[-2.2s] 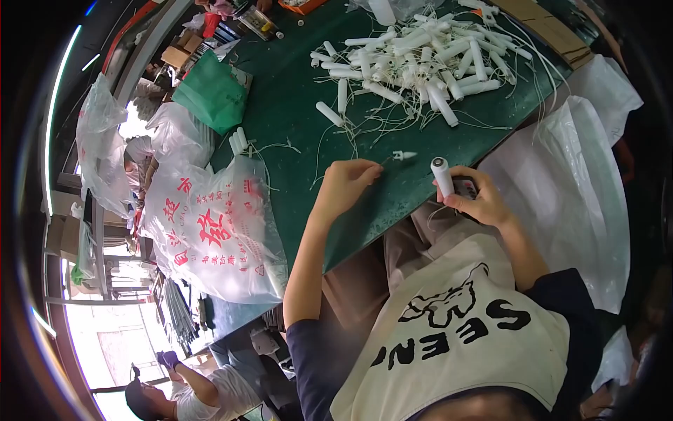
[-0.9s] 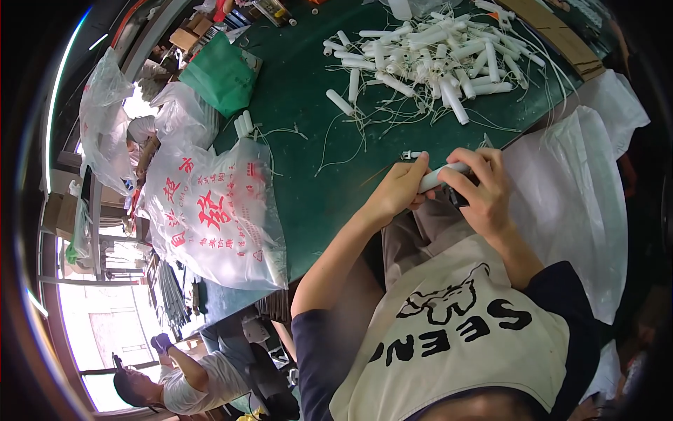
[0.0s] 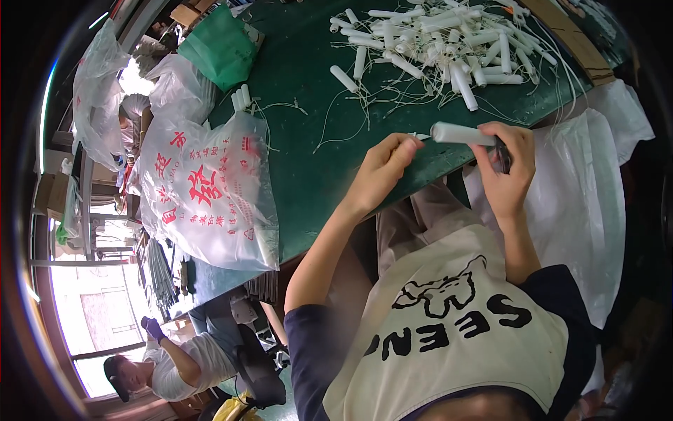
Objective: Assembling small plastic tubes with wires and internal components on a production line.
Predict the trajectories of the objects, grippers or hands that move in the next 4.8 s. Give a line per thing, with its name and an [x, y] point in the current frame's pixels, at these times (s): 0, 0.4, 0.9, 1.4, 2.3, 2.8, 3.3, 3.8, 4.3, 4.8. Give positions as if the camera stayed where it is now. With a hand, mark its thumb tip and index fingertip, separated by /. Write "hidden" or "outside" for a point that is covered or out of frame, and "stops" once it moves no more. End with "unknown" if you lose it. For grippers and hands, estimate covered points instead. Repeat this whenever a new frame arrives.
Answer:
white plastic tube with wires: [463, 135] [361, 135] [238, 75] [248, 90] [241, 96] [236, 102] stops
white plastic tube with wires: [344, 79] [344, 79] [344, 79] [344, 79] [344, 79] [342, 85] [239, 35] [284, 66] [380, 156] [415, 176]
small black remote control: [502, 158] [485, 162] [498, 146] [494, 147] [489, 146] [486, 155] [500, 148] [499, 154] [520, 150] [453, 185]
left hand: [414, 140]/[421, 146] [370, 138]/[374, 134] [243, 64]/[239, 86] [257, 84]/[242, 99] [241, 76]/[217, 92] [334, 86]/[342, 79] [231, 55]/[236, 31] [276, 75]/[273, 70] [348, 157]/[369, 133] [392, 180]/[419, 165]
right hand: [476, 146]/[483, 130] [453, 159]/[461, 138] [480, 141]/[480, 130] [477, 142]/[475, 135] [472, 140]/[471, 137] [469, 148]/[467, 145] [483, 141]/[479, 137] [482, 147]/[480, 145] [509, 128]/[496, 131] [433, 215]/[425, 190]

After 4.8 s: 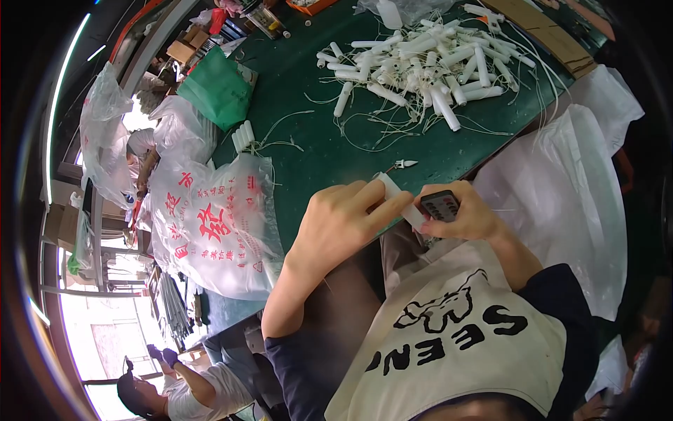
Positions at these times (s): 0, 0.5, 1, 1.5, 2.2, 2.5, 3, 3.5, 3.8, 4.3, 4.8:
white plastic tube with wires: [401, 202] [406, 204] [398, 209] [398, 206] [412, 201] [433, 177] [438, 188] [432, 188] [429, 197] [414, 211] [415, 214]
small black remote control: [441, 205] [442, 205] [436, 209] [434, 209] [448, 206] [464, 192] [467, 196] [463, 197] [460, 202] [484, 184] [484, 195]
thin stick with white flame-shaped tip: [391, 169] [391, 169] [391, 169] [391, 169] [391, 169] [384, 172] [387, 152] [428, 165] [424, 183] [406, 194] [411, 197]
small yellow battery: hidden [376, 197] [369, 205] [358, 206] hidden hidden hidden hidden hidden hidden hidden
left hand: [381, 208]/[404, 192] [366, 187]/[364, 138] [356, 192]/[381, 148] [360, 179]/[353, 126] [360, 175]/[349, 154] [372, 182]/[364, 173] [377, 166]/[374, 174] [409, 175]/[410, 186] [415, 188]/[431, 190] [392, 206]/[405, 206] [393, 210]/[407, 210]
right hand: [423, 235]/[415, 213] [429, 221]/[421, 206] [420, 222]/[414, 206] [417, 221]/[412, 203] [426, 219]/[421, 203] [442, 200]/[440, 187] [448, 202]/[446, 187] [445, 203]/[441, 185] [443, 208]/[439, 189] [482, 163]/[470, 161] [480, 176]/[468, 186]

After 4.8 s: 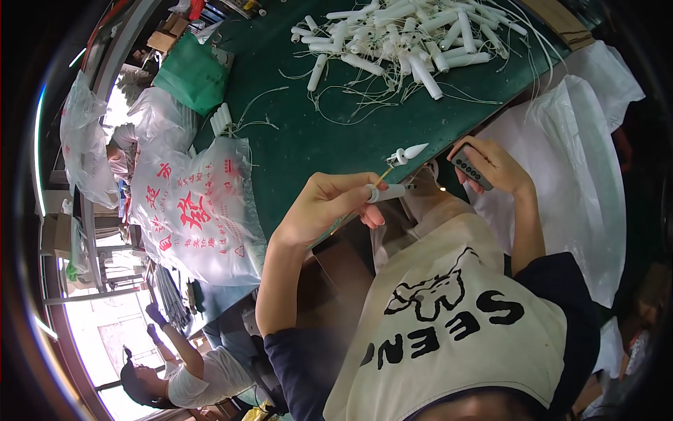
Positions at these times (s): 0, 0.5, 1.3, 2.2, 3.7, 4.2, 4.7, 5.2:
white plastic tube with wires: [387, 193] [390, 185] [427, 144] [425, 158] [250, 120] [215, 97] [224, 107] [219, 114]
small black remote control: [471, 168] [423, 181] [451, 150] [465, 161] [427, 130] stops
thin stick with white flame-shaped tip: [386, 174] [390, 166] [369, 135] [365, 140] stops
left hand: [366, 189]/[383, 188] [373, 179]/[391, 179] [359, 149]/[356, 138] [370, 123]/[402, 144] [265, 116]/[276, 113] [223, 91]/[214, 111] [235, 102]/[215, 119] [233, 115]/[222, 133]
right hand: [465, 148]/[454, 159] [405, 193]/[395, 169] [436, 149]/[436, 132] [449, 163]/[445, 139] [400, 135]/[408, 108] [411, 135]/[411, 115] [410, 137]/[408, 119] [412, 137]/[408, 120]

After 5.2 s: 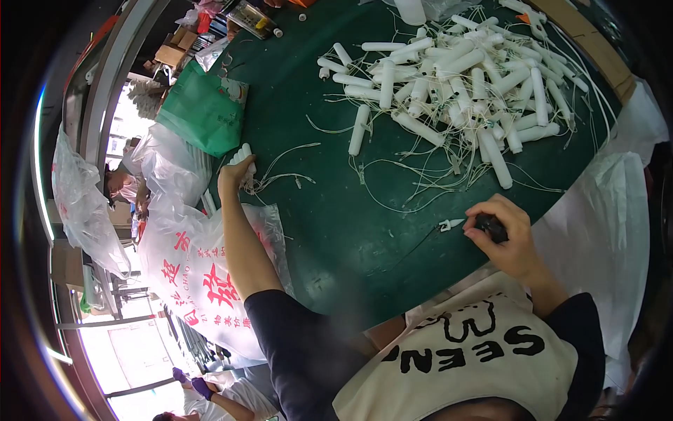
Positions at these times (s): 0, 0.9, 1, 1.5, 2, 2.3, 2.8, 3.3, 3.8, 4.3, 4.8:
white plastic tube with wires: [236, 160] [240, 158] [240, 158] [235, 161] [231, 165] [231, 170] [232, 181] stops
white plastic tube with wires: [359, 129] [359, 129] [359, 129] [359, 129] [359, 129] [359, 129] [350, 130] [386, 287] [472, 347] [435, 349] [432, 348]
small black remote control: [491, 227] [502, 249] [506, 245] [498, 242] [495, 241] [496, 248] [493, 262] [526, 258] [502, 306] [453, 307] [449, 307]
small yellow battery: hidden hidden hidden hidden hidden hidden hidden [290, 294] [396, 312] [403, 319] hidden
left hand: [251, 157]/[239, 175] [254, 152]/[238, 160] [257, 156]/[239, 166] [257, 158]/[236, 171] [257, 153]/[233, 177] [258, 133]/[237, 149] [342, 139]/[327, 146] [327, 277]/[346, 251] [417, 311]/[424, 281] [391, 306]/[375, 265] [449, 324]/[418, 276]
right hand: [473, 230]/[472, 214] [482, 250]/[486, 236] [486, 245]/[490, 233] [481, 241]/[483, 230] [479, 241]/[479, 230] [475, 251]/[478, 239] [473, 267]/[477, 255] [501, 261]/[496, 251] [466, 335]/[457, 301] [433, 327]/[430, 305] [433, 318]/[429, 301]

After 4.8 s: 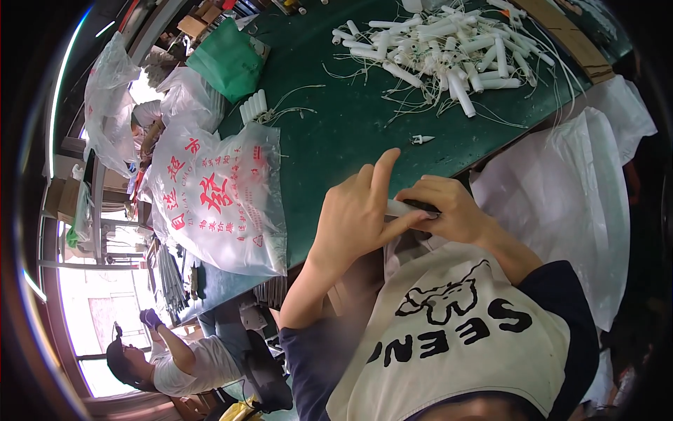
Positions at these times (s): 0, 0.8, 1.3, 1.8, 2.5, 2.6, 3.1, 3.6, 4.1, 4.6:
white plastic tube with wires: [403, 209] [421, 199] [431, 187] [446, 174] [443, 172] [443, 173] [441, 185] [434, 198] [434, 197] [442, 193]
small black remote control: [422, 206] [423, 202] [440, 193] [459, 184] [455, 188] [455, 189] [455, 196] [492, 180] [482, 199] [459, 201]
thin stick with white flame-shaped tip: [403, 147] [403, 147] [403, 147] [431, 159] [429, 161] [432, 168] [426, 179] [415, 197] [413, 197] [433, 190]
left hand: [421, 210]/[392, 151] [389, 178]/[397, 146] [389, 158]/[382, 154] [408, 161]/[411, 171] [412, 167]/[419, 157] [417, 169]/[421, 160] [421, 183]/[437, 187] [408, 205]/[419, 207] [411, 202]/[419, 206] [429, 198]/[438, 201]
right hand: [407, 220]/[403, 195] [407, 218]/[408, 193] [419, 205]/[424, 183] [434, 192]/[440, 169] [431, 197]/[436, 173] [431, 197]/[436, 172] [433, 206]/[436, 177] [488, 174]/[480, 173] [482, 186]/[478, 198] [442, 212]/[438, 191]

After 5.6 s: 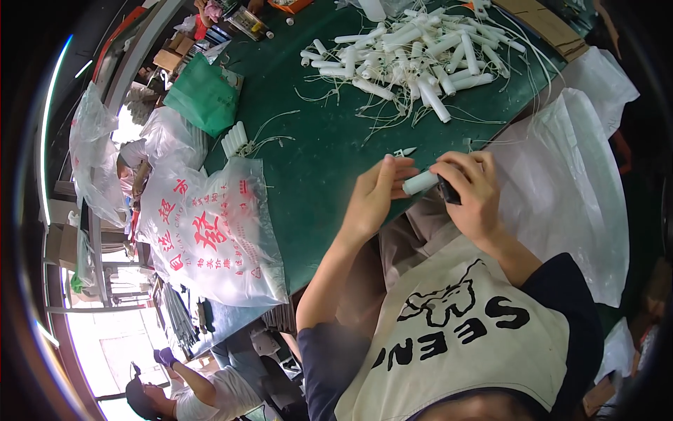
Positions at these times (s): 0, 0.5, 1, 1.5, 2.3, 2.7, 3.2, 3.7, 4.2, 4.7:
white plastic tube with wires: [422, 182] [426, 164] [413, 168] [405, 169] [281, 139] [235, 124] [236, 129] [228, 136] [228, 143] hidden
small black remote control: [448, 189] [451, 174] [424, 193] [417, 194] [474, 165] [461, 148] [460, 145] [462, 148] [458, 156] [468, 164]
small yellow battery: hidden [393, 183] hidden hidden [273, 152] hidden hidden hidden hidden hidden
left hand: [388, 154]/[411, 166] [391, 152]/[412, 174] [390, 144]/[414, 174] [389, 147]/[408, 178] [290, 137]/[292, 139] [244, 112]/[231, 128] [253, 122]/[230, 139] [251, 128]/[230, 148] [283, 85]/[269, 85] [342, 67]/[332, 80]
right hand: [445, 180]/[438, 167] [446, 166]/[436, 152] [420, 169]/[410, 166] [411, 171]/[400, 171] [436, 161]/[440, 140] [444, 144]/[442, 130] [443, 141]/[442, 129] [446, 144]/[445, 132] [443, 153]/[443, 142] [450, 157]/[452, 148]

